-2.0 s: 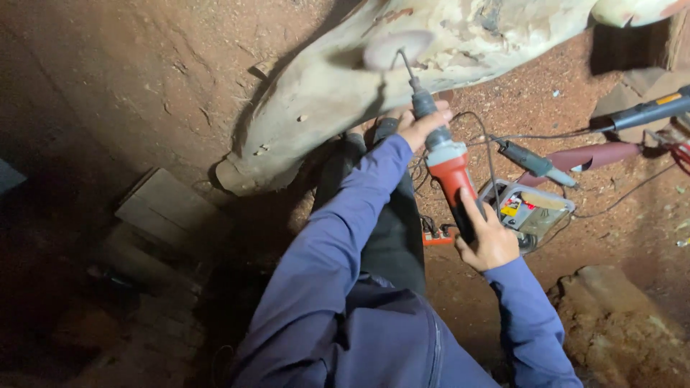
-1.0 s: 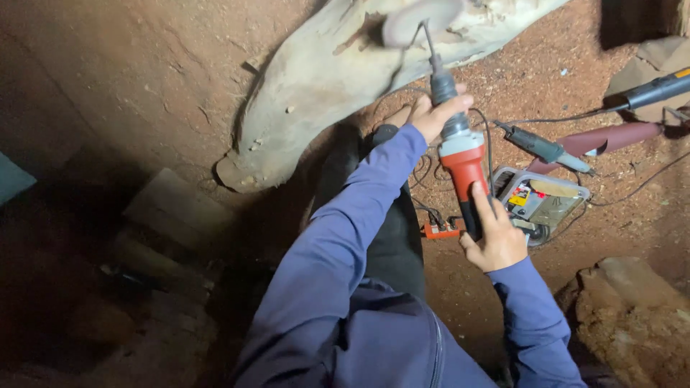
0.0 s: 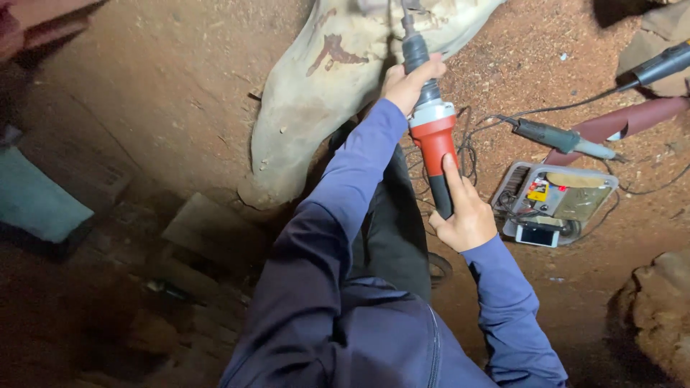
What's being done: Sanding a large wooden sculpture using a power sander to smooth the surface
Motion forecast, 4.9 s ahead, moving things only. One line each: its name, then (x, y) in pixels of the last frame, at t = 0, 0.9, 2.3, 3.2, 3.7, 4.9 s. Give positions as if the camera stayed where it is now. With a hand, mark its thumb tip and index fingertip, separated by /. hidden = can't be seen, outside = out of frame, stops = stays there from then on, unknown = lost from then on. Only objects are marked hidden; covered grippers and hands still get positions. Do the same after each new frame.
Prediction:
red and black power sander: (432, 122) (393, 149) (468, 121) (525, 111) (526, 115) (520, 78)
left hand: (441, 69)/(440, 57) (411, 95)/(408, 88) (484, 64)/(484, 48) (525, 47)/(530, 33) (530, 53)/(532, 40) (542, 4)/(529, 0)
right hand: (437, 216)/(449, 157) (395, 235)/(408, 180) (467, 218)/(482, 158) (546, 219)/(552, 148) (544, 223)/(552, 154) (519, 192)/(540, 122)

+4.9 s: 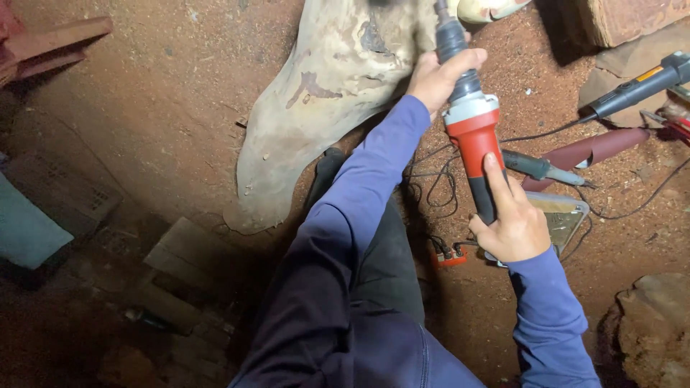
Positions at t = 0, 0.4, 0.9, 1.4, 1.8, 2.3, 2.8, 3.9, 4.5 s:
red and black power sander: (471, 116) (466, 119) (459, 117) (463, 107) (435, 111) (433, 104) (431, 105) (473, 136) (527, 128)
left hand: (483, 56)/(476, 51) (472, 60)/(466, 47) (463, 59)/(452, 38) (471, 46)/(463, 44) (437, 52)/(432, 39) (454, 31)/(432, 44) (444, 36)/(434, 36) (494, 70)/(481, 63) (519, 61)/(509, 58)
right hand: (478, 219)/(491, 156) (476, 219)/(485, 159) (471, 213)/(479, 155) (473, 209)/(482, 148) (455, 208)/(458, 149) (447, 208)/(450, 143) (443, 210)/(449, 144) (475, 238)/(489, 174) (580, 238)/(563, 166)

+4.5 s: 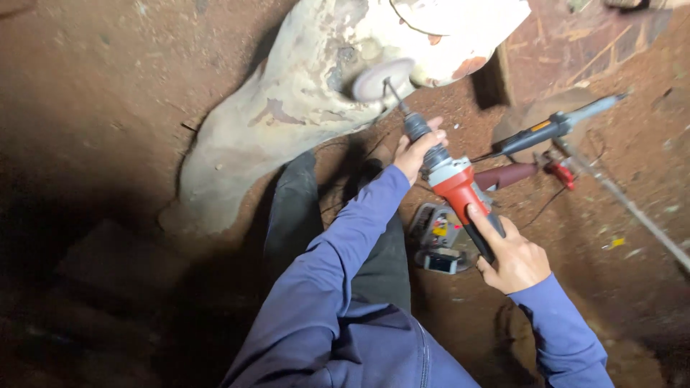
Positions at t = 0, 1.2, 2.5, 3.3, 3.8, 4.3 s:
red and black power sander: (452, 179) (509, 176) (509, 167) (495, 168) (472, 170) (434, 171)
left hand: (449, 132)/(442, 123) (481, 138)/(481, 118) (532, 113)/(519, 102) (515, 117)/(502, 103) (484, 125)/(479, 124) (450, 132)/(442, 124)
right hand: (482, 262)/(474, 210) (578, 262)/(550, 204) (512, 252)/(531, 196) (497, 248)/(515, 197) (476, 248)/(489, 200) (432, 249)/(445, 205)

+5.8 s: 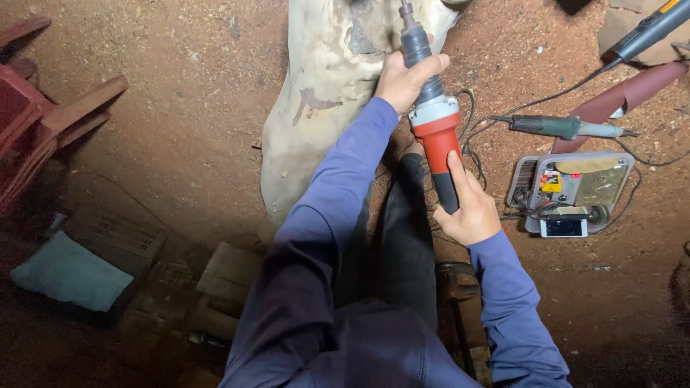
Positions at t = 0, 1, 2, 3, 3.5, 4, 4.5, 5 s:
red and black power sander: (434, 119) (402, 96) (390, 93) (403, 90) (416, 83) (432, 68) (436, 65) (437, 73)
left hand: (444, 60)/(438, 48) (399, 38)/(394, 23) (392, 34)/(381, 28) (401, 27)/(399, 22) (408, 18)/(398, 29) (417, 3)/(407, 19) (415, 2)/outside (414, 13)/(408, 4)
right hand: (441, 209)/(453, 154) (423, 188)/(425, 132) (407, 185)/(413, 126) (430, 191)/(429, 123) (453, 184)/(448, 113) (484, 168)/(469, 94) (493, 159)/(473, 90) (494, 164)/(473, 97)

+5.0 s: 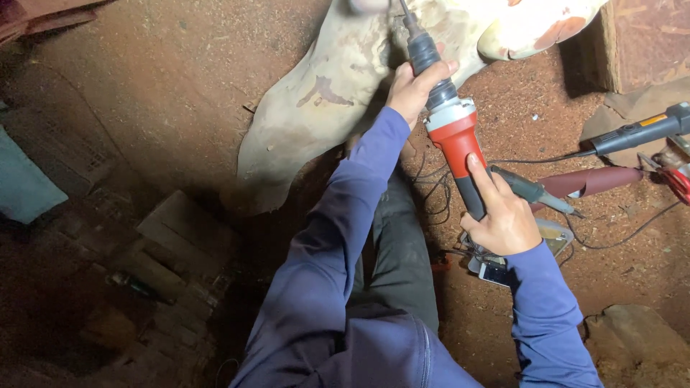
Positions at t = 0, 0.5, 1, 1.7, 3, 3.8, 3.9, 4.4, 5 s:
red and black power sander: (451, 122) (441, 117) (428, 130) (389, 140) (427, 155) (392, 180) (387, 180) (376, 190) (394, 192)
left hand: (452, 64)/(447, 48) (437, 63)/(431, 43) (431, 78)/(421, 69) (401, 93)/(397, 85) (431, 107)/(431, 96) (413, 141)/(415, 128) (411, 144)/(414, 130) (400, 155)/(400, 148) (416, 152)/(414, 150)
right hand: (469, 217)/(473, 155) (468, 209)/(464, 150) (441, 219)/(446, 165) (389, 229)/(400, 178) (439, 242)/(445, 187) (376, 259)/(395, 212) (368, 260)/(391, 214) (350, 268)/(380, 223) (377, 275)/(401, 224)

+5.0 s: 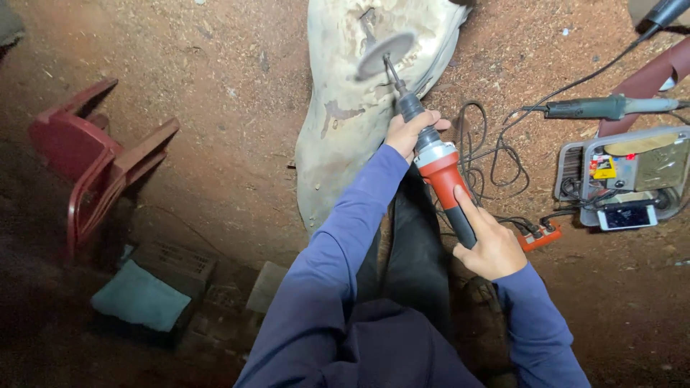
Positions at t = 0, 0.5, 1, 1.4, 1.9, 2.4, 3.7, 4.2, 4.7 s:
red and black power sander: (437, 162) (441, 160) (455, 161) (464, 156) (445, 153) (424, 163) (395, 141) (408, 146) (436, 115)
left hand: (440, 115)/(438, 115) (441, 115)/(442, 114) (451, 116)/(453, 116) (457, 110)/(460, 110) (439, 110)/(441, 109) (420, 119)/(420, 119) (388, 98)/(387, 97) (393, 102)/(393, 93) (400, 81)/(398, 84)
right hand: (459, 250)/(459, 188) (467, 245)/(464, 187) (491, 244)/(481, 186) (503, 236)/(491, 179) (484, 230)/(472, 176) (458, 239)/(448, 188) (426, 224)/(418, 168) (455, 227)/(435, 168) (529, 186)/(470, 124)

